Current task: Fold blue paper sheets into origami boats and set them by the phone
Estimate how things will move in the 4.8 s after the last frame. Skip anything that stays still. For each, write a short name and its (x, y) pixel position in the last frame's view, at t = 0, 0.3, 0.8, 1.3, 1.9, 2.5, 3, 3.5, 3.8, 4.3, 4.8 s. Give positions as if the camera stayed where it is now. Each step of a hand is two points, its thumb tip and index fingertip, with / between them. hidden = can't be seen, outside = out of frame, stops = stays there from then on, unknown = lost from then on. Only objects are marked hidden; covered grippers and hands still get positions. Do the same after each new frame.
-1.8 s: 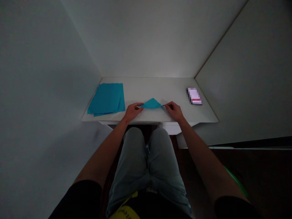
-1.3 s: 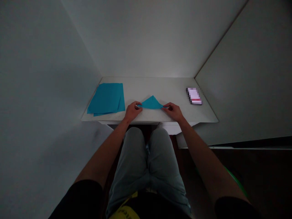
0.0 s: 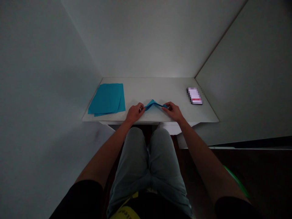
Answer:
blue origami paper boat: (153, 104) (154, 106) (150, 107) (146, 104) (149, 102) (149, 103) (149, 106) (149, 107) (149, 107) (148, 106) (152, 105)
left hand: (144, 109)/(144, 108) (143, 111)/(146, 106) (145, 111)/(146, 102) (146, 107)/(143, 101) (142, 105)/(144, 104) (142, 104)/(143, 102) (144, 105)/(143, 105) (143, 104)/(143, 103) (146, 109)/(144, 103) (145, 106)/(143, 105) (149, 112)/(146, 108)
right hand: (161, 108)/(164, 106) (162, 109)/(163, 106) (156, 114)/(153, 106) (153, 105)/(150, 103) (154, 104)/(155, 97) (151, 112)/(153, 102) (154, 104)/(155, 107) (155, 104)/(154, 102) (153, 109)/(153, 102) (154, 105)/(154, 104) (153, 106)/(157, 100)

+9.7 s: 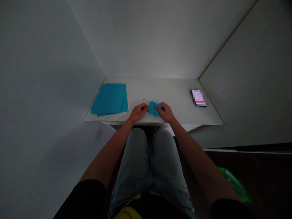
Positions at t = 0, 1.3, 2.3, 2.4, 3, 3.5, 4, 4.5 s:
blue origami paper boat: (154, 108) (150, 104) (151, 104) (151, 104) (151, 103) (151, 107) (152, 109) (152, 109)
left hand: (150, 107)/(149, 108) (147, 104)/(144, 103) (140, 98)/(140, 106) (139, 98)/(140, 105) (138, 98)/(139, 105) (145, 104)/(143, 106) (149, 110)/(149, 107) (149, 109)/(148, 109)
right hand: (154, 106)/(155, 108) (159, 103)/(162, 107) (157, 104)/(159, 109) (157, 104)/(159, 109) (164, 101)/(166, 97) (155, 110)/(154, 103) (156, 109)/(154, 104) (156, 108)/(155, 107)

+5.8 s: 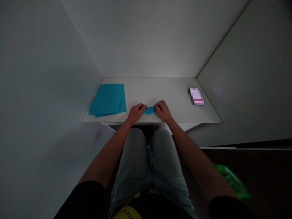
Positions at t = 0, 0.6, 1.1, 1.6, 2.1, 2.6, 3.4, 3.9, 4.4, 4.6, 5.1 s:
blue origami paper boat: (150, 110) (158, 111) (168, 103) (176, 93) (183, 83) stops
blue paper sheet: (107, 99) (107, 99) (107, 99) (107, 99) (107, 99) (108, 98) (146, 99) (154, 103) (157, 102) stops
left hand: (146, 105)/(147, 109) (145, 104)/(146, 109) (147, 106)/(146, 110) (147, 107)/(146, 110) (147, 107)/(146, 110) (124, 108)/(118, 100) (143, 114)/(148, 113) (148, 115)/(143, 96) (148, 104)/(144, 99) stops
right hand: (155, 106)/(154, 107) (158, 108)/(157, 102) (169, 101)/(168, 98) unknown

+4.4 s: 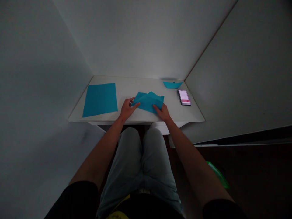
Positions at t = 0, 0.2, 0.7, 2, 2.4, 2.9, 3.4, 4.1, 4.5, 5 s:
blue paper sheet: (148, 102) (148, 102) (148, 102) (145, 105) (145, 105) (145, 104) (152, 109) (150, 111) (145, 110) (148, 108)
left hand: (139, 104)/(136, 99) (139, 105)/(135, 101) (140, 105)/(135, 100) (140, 107)/(139, 101) (140, 107)/(139, 101) (141, 106)/(139, 101) (140, 105)/(140, 104) (142, 108)/(138, 103) (137, 104)/(134, 100) (138, 105)/(136, 104)
right hand: (153, 105)/(154, 107) (153, 105)/(155, 106) (153, 105)/(156, 110) (145, 123)/(144, 114) (149, 113)/(150, 114) (153, 108)/(154, 109) (162, 103)/(163, 104) (160, 104)/(160, 103) (154, 108)/(156, 106) (156, 107)/(158, 105)

